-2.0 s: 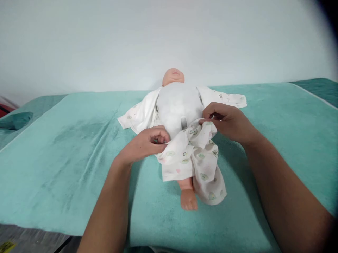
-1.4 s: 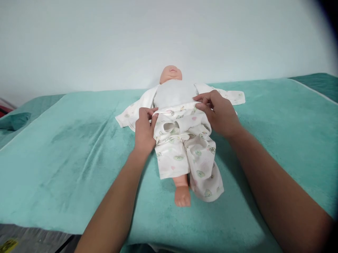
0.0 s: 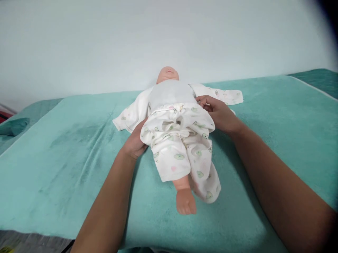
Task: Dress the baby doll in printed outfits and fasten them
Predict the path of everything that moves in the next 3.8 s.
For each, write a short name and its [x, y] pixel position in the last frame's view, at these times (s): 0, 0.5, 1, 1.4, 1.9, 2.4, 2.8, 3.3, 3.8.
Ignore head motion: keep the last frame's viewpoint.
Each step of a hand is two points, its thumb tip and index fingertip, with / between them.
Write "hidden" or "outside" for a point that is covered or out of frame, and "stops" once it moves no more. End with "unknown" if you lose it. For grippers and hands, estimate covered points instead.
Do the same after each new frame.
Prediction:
right hand: [196, 116]/[202, 111] [196, 110]/[204, 109] [197, 110]/[193, 105] [195, 107]/[199, 102] [196, 109]/[199, 104] [192, 111]/[198, 107] [191, 116]/[197, 106] [191, 115]/[198, 105] [194, 112]/[200, 108]

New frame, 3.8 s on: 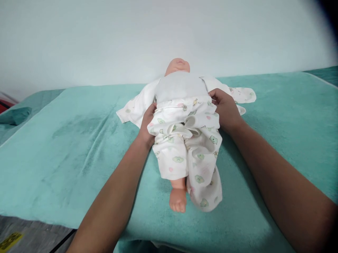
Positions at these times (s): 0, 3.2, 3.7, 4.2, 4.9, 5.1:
left hand: [167, 109]/[165, 106] [162, 108]/[163, 109] [166, 110]/[164, 109] [165, 109]/[165, 108] [157, 112]/[152, 108] [157, 111]/[153, 109]

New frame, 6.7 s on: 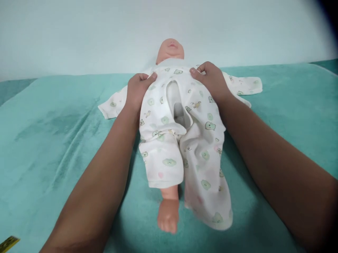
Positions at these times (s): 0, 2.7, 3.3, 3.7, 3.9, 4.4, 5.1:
printed baby pants: [187, 137] [190, 128] [185, 123] [188, 143] [192, 151] [196, 150] [181, 148]
baby doll: [176, 95] [178, 87] [172, 89] stops
left hand: [156, 75]/[149, 80] [153, 103]/[154, 101] [158, 196]/[156, 181] outside outside outside [141, 114]/[144, 106]
right hand: [193, 73]/[199, 77] [206, 93]/[204, 92] [186, 193]/[175, 185] outside outside outside [230, 101]/[232, 95]

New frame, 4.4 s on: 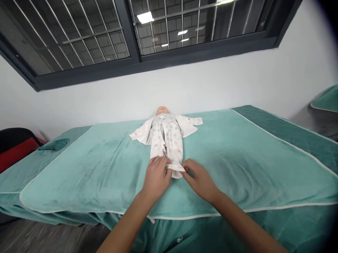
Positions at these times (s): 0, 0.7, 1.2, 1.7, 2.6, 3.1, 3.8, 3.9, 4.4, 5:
printed baby shirt: [146, 131] [146, 131] [182, 124] [182, 124] [163, 126] [167, 131] stops
left hand: [168, 168]/[172, 167] [151, 134]/[152, 132] [156, 120]/[157, 120] [150, 129]/[147, 127] [149, 124]/[149, 127] [153, 121]/[155, 120] [162, 112]/[164, 115] [163, 112]/[164, 115] [160, 114]/[162, 115] [160, 114]/[161, 114]
right hand: [183, 171]/[183, 174] [186, 128]/[188, 126] [187, 128]/[192, 125] [179, 121]/[180, 119] [163, 117]/[165, 115] [167, 115]/[167, 116] [166, 112]/[164, 113] stops

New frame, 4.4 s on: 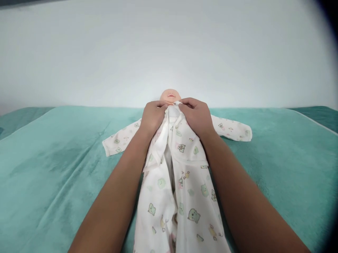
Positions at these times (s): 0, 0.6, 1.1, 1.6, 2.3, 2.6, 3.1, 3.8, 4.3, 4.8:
right hand: [182, 106]/[177, 107] [178, 106]/[174, 107] [179, 107]/[173, 107] [179, 108]/[173, 108] [178, 107]/[172, 108] [177, 110]/[171, 111] [175, 111]/[171, 113] unknown

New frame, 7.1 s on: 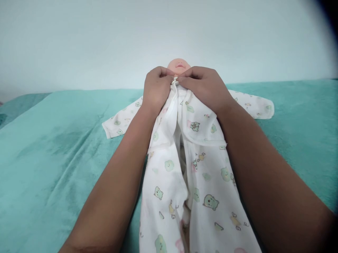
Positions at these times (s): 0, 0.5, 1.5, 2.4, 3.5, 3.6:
left hand: [172, 81]/[175, 77] [172, 81]/[175, 77] [180, 81]/[176, 86] [180, 87]/[179, 84] [180, 84]/[183, 81] [179, 82]/[182, 77]
right hand: [181, 80]/[180, 85] [181, 80]/[180, 85] [187, 85]/[193, 86] [193, 102]/[209, 101] [197, 109]/[212, 109] [204, 116]/[218, 114]

